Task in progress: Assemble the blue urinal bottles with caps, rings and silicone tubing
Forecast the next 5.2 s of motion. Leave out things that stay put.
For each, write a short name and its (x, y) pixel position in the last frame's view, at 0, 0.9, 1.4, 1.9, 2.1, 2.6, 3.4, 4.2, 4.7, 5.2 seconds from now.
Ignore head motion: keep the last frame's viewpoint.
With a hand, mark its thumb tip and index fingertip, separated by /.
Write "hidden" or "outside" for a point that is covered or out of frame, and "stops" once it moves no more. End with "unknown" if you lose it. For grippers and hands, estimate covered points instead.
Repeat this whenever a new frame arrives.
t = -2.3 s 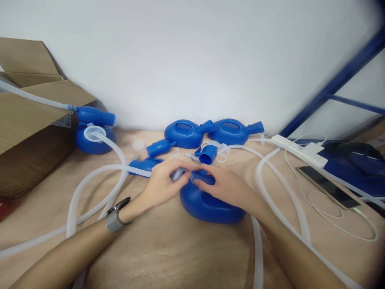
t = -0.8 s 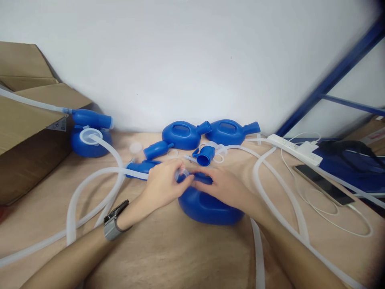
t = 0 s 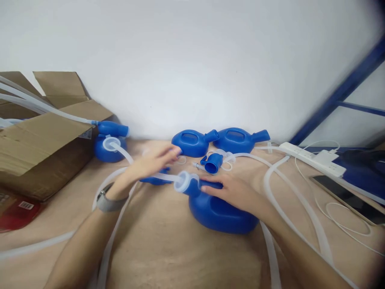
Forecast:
blue receiver funnel with white ring: (155, 177) (155, 177) (155, 177) (155, 177) (155, 177) (155, 177) (149, 180) (175, 115) (209, 130) (213, 129)
silicone tube with metal clamp and cap: (102, 189) (102, 189) (102, 189) (102, 189) (102, 189) (108, 260) (93, 273) hidden hidden hidden
left hand: (178, 152)/(179, 152) (153, 154)/(151, 154) (158, 146)/(161, 143) (169, 165)/(167, 156) (165, 159)/(167, 152) (150, 157)/(147, 160) (144, 147)/(143, 139) (159, 124)/(164, 127) (182, 141)/(187, 136) (184, 141)/(187, 135)
right hand: (202, 185)/(196, 177) (202, 185)/(197, 176) (203, 185)/(197, 176) (202, 185)/(198, 177) (202, 185)/(199, 177) (203, 185)/(197, 176) (150, 166)/(158, 161) (189, 109)/(199, 104) (222, 131)/(234, 122) (227, 131)/(237, 120)

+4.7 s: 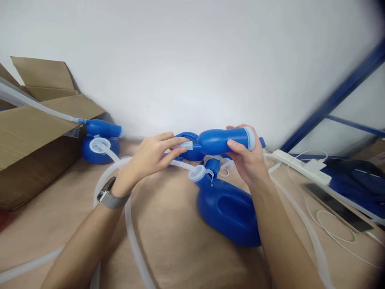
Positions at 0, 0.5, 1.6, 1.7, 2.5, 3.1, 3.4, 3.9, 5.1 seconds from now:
blue receiver funnel with white ring: (224, 141) (229, 140) (231, 153) (229, 150) (216, 146) (205, 156) (205, 157) (206, 153) (250, 128)
silicone tube with metal clamp and cap: (96, 273) (99, 269) (97, 276) (96, 276) (95, 281) (95, 283) (97, 284) (95, 286) (92, 212)
left hand: (184, 147)/(188, 141) (186, 147)/(188, 140) (187, 145)/(184, 158) (186, 145)/(184, 158) (187, 144)/(180, 153) (183, 136)/(171, 158) (183, 135)/(174, 160) (183, 132)/(172, 159) (200, 146)/(198, 133)
right hand: (227, 139)/(237, 129) (232, 139)/(241, 127) (225, 182)/(256, 148) (227, 173)/(255, 140) (222, 142)/(235, 133) (206, 168)/(231, 143) (205, 165)/(230, 142) (204, 161)/(227, 137) (256, 127)/(264, 124)

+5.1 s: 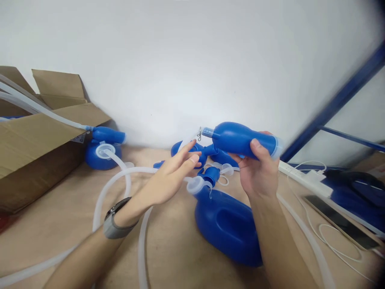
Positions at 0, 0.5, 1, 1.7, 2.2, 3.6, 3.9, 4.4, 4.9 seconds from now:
large blue urinal bottle: (229, 226) (229, 226) (229, 226) (229, 226) (229, 226) (229, 226) (229, 226) (225, 227) (226, 238)
blue receiver funnel with white ring: (242, 140) (225, 147) (226, 147) (224, 149) (225, 150) (230, 155) (231, 154) (260, 169) (253, 189)
silicone tube with metal clamp and cap: (98, 213) (102, 206) (104, 204) (142, 198) (140, 197) (96, 214) (89, 237) (85, 280) (88, 258)
left hand: (199, 155)/(197, 142) (183, 151)/(190, 151) (188, 151)/(181, 167) (192, 152)/(187, 168) (189, 154)/(186, 169) (196, 166)/(201, 149) (203, 167)/(202, 162) (244, 180)/(231, 178) (242, 197)/(237, 178)
right hand: (250, 139)/(258, 136) (233, 146)/(236, 138) (229, 155)/(241, 138) (223, 159)/(241, 139) (225, 158)/(240, 139) (224, 158)/(244, 131) (257, 198)/(284, 123) (234, 225)/(238, 209) (236, 231)/(235, 215)

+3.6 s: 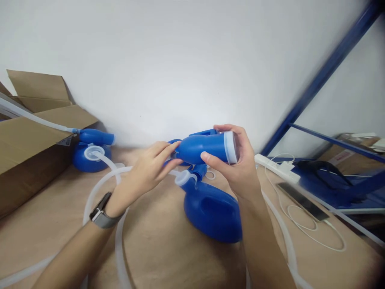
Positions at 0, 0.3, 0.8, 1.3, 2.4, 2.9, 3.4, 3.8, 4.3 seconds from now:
large blue urinal bottle: (212, 210) (212, 210) (212, 216) (212, 226) (289, 129) (285, 92) (235, 153) (224, 159) (253, 150)
blue receiver funnel with white ring: (206, 149) (208, 149) (230, 160) (230, 178) (381, 134) (369, 102) (265, 140) (247, 142) (292, 140)
silicone tube with white cap: (119, 241) (119, 241) (119, 241) (119, 241) outside (148, 233) (129, 245) (120, 254) (148, 244)
silicone tube with metal clamp and cap: (90, 205) (86, 222) (84, 254) (84, 247) outside (78, 266) (69, 254) (91, 260) (61, 273)
left hand: (180, 160)/(184, 146) (185, 161)/(185, 157) (216, 169)/(210, 169) (221, 185)/(218, 170) (118, 189)/(126, 172) (105, 169)/(107, 165) (105, 175)/(103, 172) (119, 175)/(116, 166) (117, 181)/(112, 159)
right hand: (199, 152)/(215, 130) (219, 179)/(241, 122) (216, 210)/(221, 197) (217, 215)/(218, 203) (293, 141)/(304, 133) (287, 108)/(302, 99) (243, 150)/(251, 148) (230, 154)/(236, 150) (266, 146)/(271, 149)

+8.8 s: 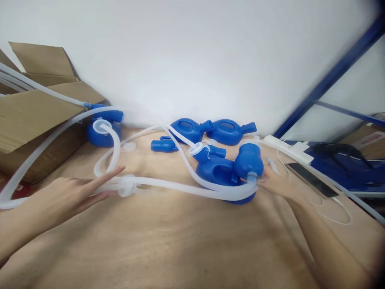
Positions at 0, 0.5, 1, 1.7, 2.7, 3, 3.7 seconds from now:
large blue urinal bottle: hidden (219, 179) (211, 181) (206, 183) (206, 174) (211, 177) (219, 178)
blue receiver funnel with white ring: hidden (244, 162) (228, 164) (225, 173) (234, 177) (241, 177) (245, 170)
silicone tube with metal clamp and cap: (15, 181) (21, 196) (32, 151) (44, 105) (28, 169) (35, 171) (29, 172)
left hand: (111, 188)/(118, 171) (111, 213)/(124, 208) unknown

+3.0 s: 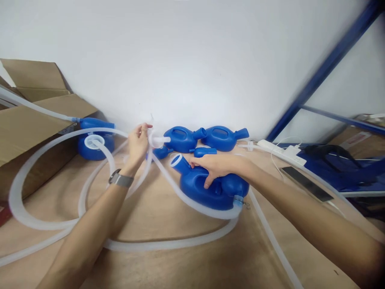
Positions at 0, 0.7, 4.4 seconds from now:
large blue urinal bottle: (206, 186) (213, 187) (212, 192)
blue receiver funnel with white ring: (235, 185) (238, 178) (238, 178)
silicone tube with metal clamp and cap: (16, 193) (5, 197) (73, 187)
left hand: (152, 124)/(159, 130) (160, 162)/(170, 155) (195, 173)/(187, 173)
right hand: (206, 188)/(190, 168) (206, 185)/(195, 174) (223, 209)/(220, 184)

